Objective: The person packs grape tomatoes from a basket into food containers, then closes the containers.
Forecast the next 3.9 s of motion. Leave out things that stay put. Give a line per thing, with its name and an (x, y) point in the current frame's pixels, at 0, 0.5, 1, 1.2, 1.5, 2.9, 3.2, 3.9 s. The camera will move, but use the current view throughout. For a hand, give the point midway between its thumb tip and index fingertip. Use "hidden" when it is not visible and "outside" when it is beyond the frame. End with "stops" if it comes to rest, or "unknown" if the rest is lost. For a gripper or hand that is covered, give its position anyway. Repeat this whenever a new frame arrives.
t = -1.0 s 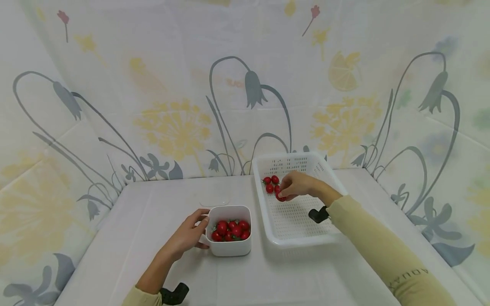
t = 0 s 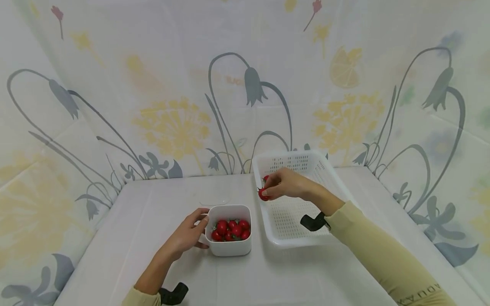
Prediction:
red grape tomato: (264, 194) (249, 202) (238, 208) (233, 213) (230, 219) (230, 223) stops
right hand: (265, 193) (251, 201) (240, 208) (236, 213) (231, 218) (236, 220) (248, 211) (272, 190)

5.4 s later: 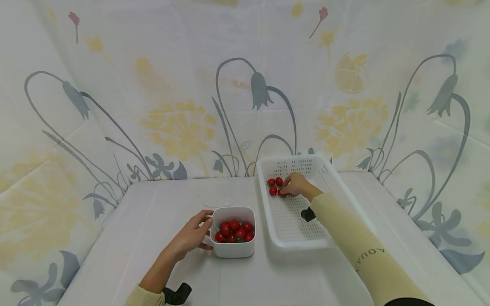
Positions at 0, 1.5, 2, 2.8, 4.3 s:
red grape tomato: (282, 192) (277, 197) (275, 199) (269, 200) (232, 227)
right hand: (284, 191) (279, 198) (276, 198) (271, 199) (233, 228)

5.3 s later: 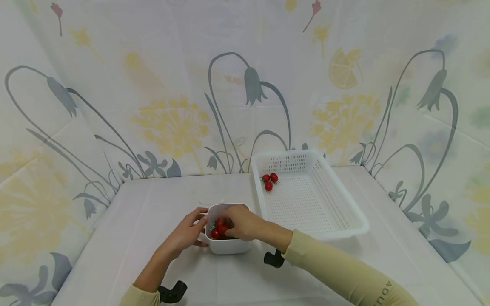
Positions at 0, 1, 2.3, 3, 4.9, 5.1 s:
right hand: (225, 229) (251, 202) (275, 178) (273, 186) stops

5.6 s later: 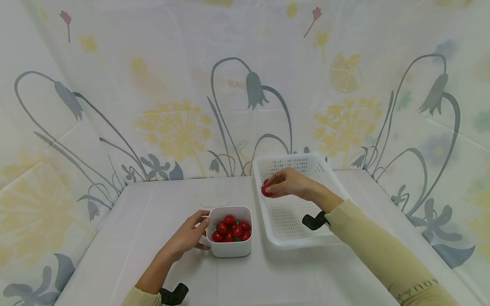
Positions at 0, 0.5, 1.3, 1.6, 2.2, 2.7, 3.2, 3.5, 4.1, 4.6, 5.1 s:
red grape tomato: (266, 190) (258, 198) (239, 215) (232, 224) (227, 234) stops
right hand: (268, 189) (260, 197) (240, 215) (233, 223) (230, 228) (240, 215) (256, 193) (265, 183) (280, 174) (282, 176) (277, 181)

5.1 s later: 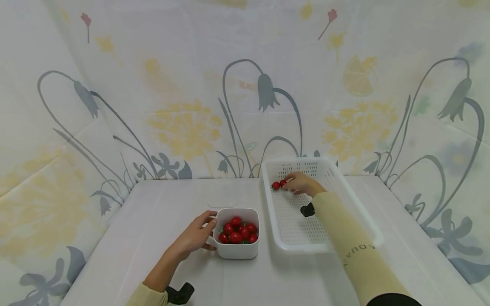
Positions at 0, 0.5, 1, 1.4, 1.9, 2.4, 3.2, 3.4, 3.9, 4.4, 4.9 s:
red grape tomato: (283, 184) (283, 190) (281, 193) (278, 194) (277, 196) (277, 194) (258, 205) (252, 209) (235, 221) (226, 232) (223, 238)
right hand: (285, 184) (284, 190) (282, 192) (280, 194) (279, 194) (280, 193) (262, 204) (255, 208) (238, 220) (228, 230) (231, 227)

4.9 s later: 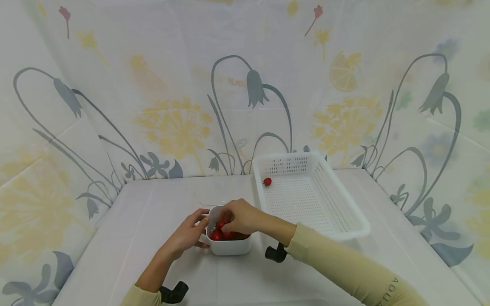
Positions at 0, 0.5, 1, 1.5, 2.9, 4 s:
right hand: (224, 224) (249, 193) (274, 179) (276, 183) (267, 181) (267, 181)

